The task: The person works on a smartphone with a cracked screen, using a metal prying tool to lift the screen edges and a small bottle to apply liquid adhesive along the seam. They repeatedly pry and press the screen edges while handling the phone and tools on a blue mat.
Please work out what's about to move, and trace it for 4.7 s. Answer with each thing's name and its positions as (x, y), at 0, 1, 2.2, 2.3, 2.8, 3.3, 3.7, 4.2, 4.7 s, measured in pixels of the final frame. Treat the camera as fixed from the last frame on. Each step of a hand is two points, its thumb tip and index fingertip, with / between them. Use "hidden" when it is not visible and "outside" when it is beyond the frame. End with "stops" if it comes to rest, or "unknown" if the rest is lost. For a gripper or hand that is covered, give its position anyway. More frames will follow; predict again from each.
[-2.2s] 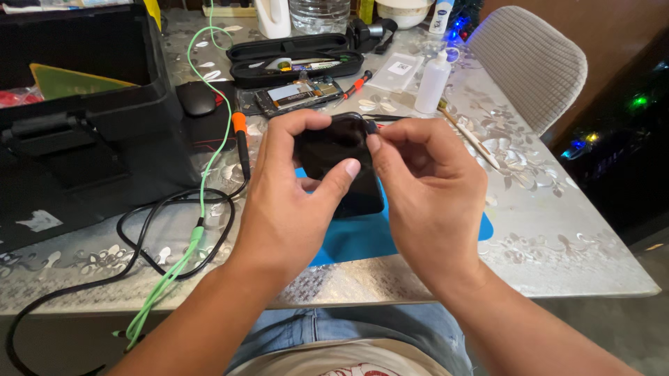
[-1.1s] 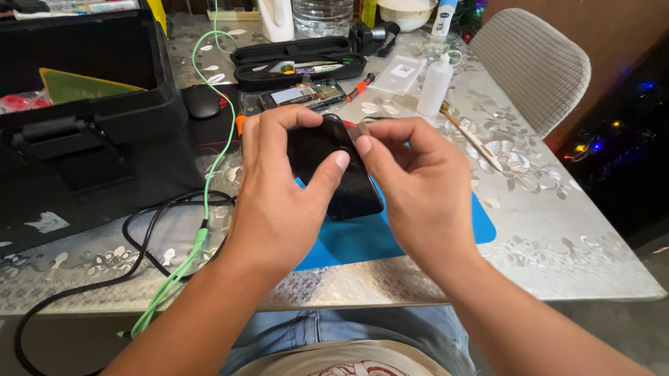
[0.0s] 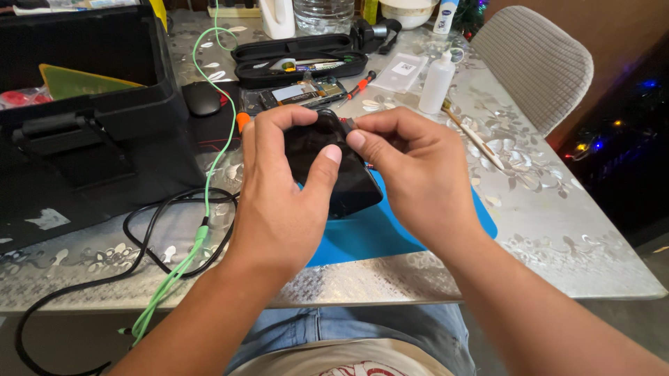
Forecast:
black smartphone with cracked screen: (331, 167) (330, 169) (324, 167) (324, 168) (325, 171) (349, 179) (337, 186) (331, 187) (337, 188)
thin metal prying blade: (348, 125) (343, 129) hidden hidden hidden hidden hidden (342, 169) (341, 170)
left hand: (332, 152)/(307, 116) (326, 125)/(296, 119) (321, 137)/(296, 121) (319, 135)/(294, 120) (313, 134)/(289, 128) (322, 143)/(311, 144) (313, 166)/(307, 157) (289, 162)/(278, 171) (324, 180)/(325, 160)
right hand: (355, 138)/(353, 131) (349, 143)/(344, 129) (353, 172)/(359, 161) (350, 175)/(358, 162) (351, 164)/(348, 152) (380, 172)/(365, 150) (363, 179)/(347, 161) (360, 178)/(356, 164) (355, 183)/(354, 174)

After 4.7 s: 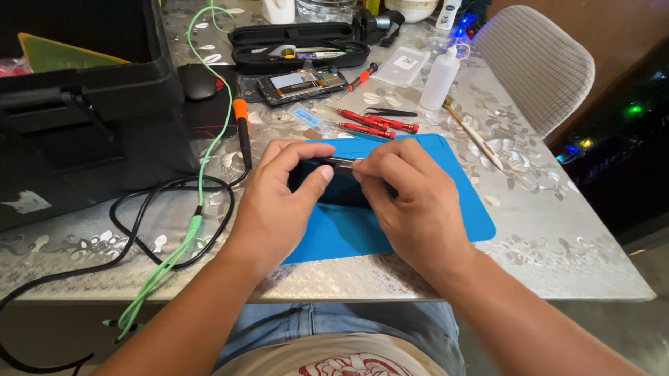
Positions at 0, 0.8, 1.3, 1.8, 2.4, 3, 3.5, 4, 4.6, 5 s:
black smartphone with cracked screen: (341, 182) (345, 184) (351, 185) (354, 184) (353, 187) stops
thin metal prying blade: (347, 163) (345, 161) (355, 165) (357, 163) (362, 169) (364, 175) stops
left hand: (329, 173)/(330, 152) (328, 174)/(327, 156) (341, 177)/(340, 160) (348, 175)/(344, 158) (348, 177)/(341, 163) (349, 184)/(345, 171) (348, 186)/(338, 174) (345, 183)/(341, 169) (357, 187)/(336, 164) (353, 185)/(334, 166)
right hand: (360, 178)/(360, 168) (362, 173)/(361, 162) (373, 181)/(371, 168) (372, 178)/(371, 164) (381, 183)/(376, 169) (377, 186)/(380, 174) stops

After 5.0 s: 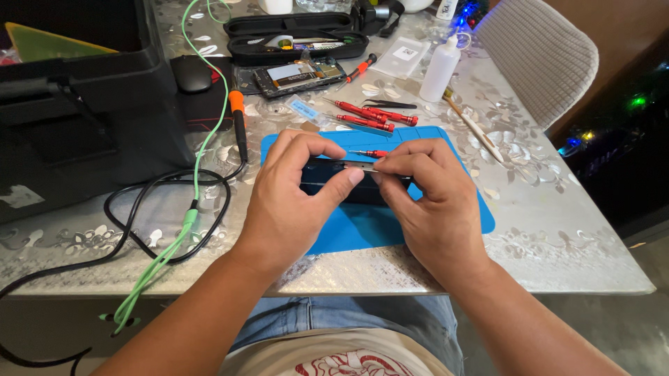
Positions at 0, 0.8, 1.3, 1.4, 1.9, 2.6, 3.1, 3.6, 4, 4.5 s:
thin metal prying blade: (362, 167) (359, 172) (359, 170) (360, 170) (357, 169) (364, 166) (364, 164) (365, 162) (377, 153) (382, 167)
left hand: (356, 178)/(336, 158) (360, 184)/(338, 166) (360, 183)/(336, 163) (359, 182)/(331, 158) (361, 181)/(336, 166) (353, 169)/(337, 165) (354, 167)/(337, 165) (357, 172)/(338, 164) (356, 181)/(346, 155) (363, 175)/(356, 164)
right hand: (382, 181)/(383, 169) (379, 184)/(379, 172) (382, 182)/(380, 170) (381, 183)/(379, 171) (378, 183)/(376, 169) (377, 174)/(378, 168) (378, 174)/(380, 168) (379, 171)/(380, 168) (397, 162)/(397, 162) (394, 183)/(403, 168)

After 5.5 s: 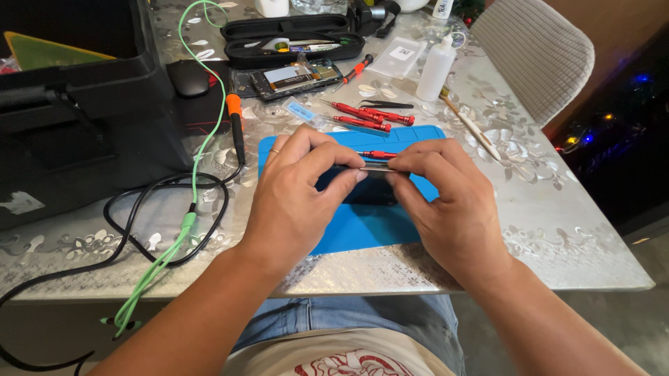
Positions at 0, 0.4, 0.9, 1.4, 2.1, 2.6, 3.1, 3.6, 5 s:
black smartphone with cracked screen: (360, 186) (359, 185) (358, 182) (354, 147) (337, 157) (338, 157) (336, 160) (339, 160) (343, 185)
thin metal prying blade: (378, 168) (379, 165) (398, 151) (400, 132) (376, 112) (347, 110) (350, 103) (380, 98) (385, 110)
left hand: (359, 176)/(357, 167) (361, 175)/(356, 163) (360, 181)/(356, 161) (336, 142)/(335, 132) (349, 132)/(331, 83) (338, 122)/(340, 111) (340, 127)/(327, 104) (352, 143)/(358, 119) (342, 160)/(362, 149)
right hand: (393, 178)/(398, 164) (390, 175)/(394, 167) (405, 165)/(408, 165) (409, 147)/(409, 141) (386, 130)/(387, 118) (362, 123)/(366, 96) (371, 116)/(381, 102) (390, 103)/(398, 89) (389, 121)/(392, 111)

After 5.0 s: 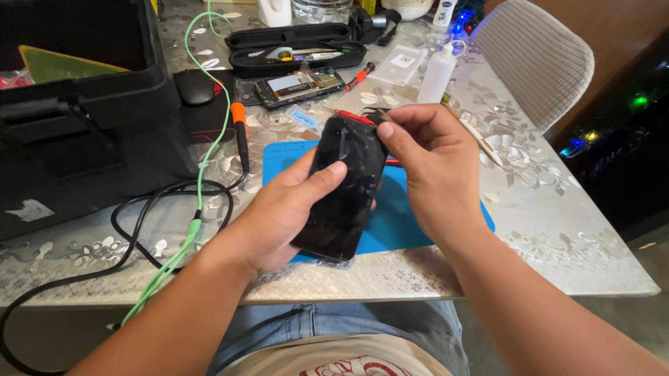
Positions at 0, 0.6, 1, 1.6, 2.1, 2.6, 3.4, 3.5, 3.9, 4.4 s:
black smartphone with cracked screen: (342, 189) (336, 203) (338, 202) (337, 203) (336, 205) (339, 204) (346, 204) stops
thin metal prying blade: (383, 116) (385, 135) (379, 139) (371, 139) (370, 139) (382, 132) (380, 133) (381, 133) (379, 131) hidden
left hand: (340, 165)/(360, 155) (342, 183)/(360, 171) (343, 184)/(362, 168) (343, 186)/(362, 170) (343, 187)/(362, 171) (344, 187)/(363, 172) (360, 191)/(374, 162) stops
right hand: (386, 127)/(389, 117) (384, 145)/(392, 137) (379, 147)/(387, 139) (378, 148)/(377, 138) (380, 147)/(375, 136) (388, 138)/(384, 122) (380, 142)/(382, 135) stops

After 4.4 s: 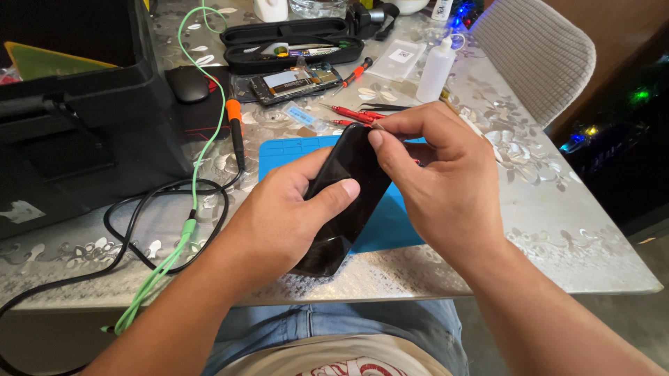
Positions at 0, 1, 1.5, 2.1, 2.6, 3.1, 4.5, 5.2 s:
black smartphone with cracked screen: (340, 201) (337, 206) (335, 202) (336, 195) (336, 195) (328, 197) (323, 201) (321, 202)
thin metal prying blade: hidden hidden hidden (380, 127) (380, 127) (382, 147) (374, 187) (374, 187)
left hand: (353, 187)/(369, 162) (350, 194)/(364, 177) (347, 184)/(362, 163) (346, 179)/(360, 160) (346, 180)/(360, 158) (334, 182)/(349, 171) (331, 174)/(343, 163) (329, 173)/(335, 155)
right hand: (378, 138)/(380, 134) (382, 138)/(375, 140) (379, 140)/(376, 129) (380, 139)/(382, 128) (381, 140)/(381, 129) (388, 160)/(387, 145) (424, 154)/(408, 145) (473, 128)/(457, 69)

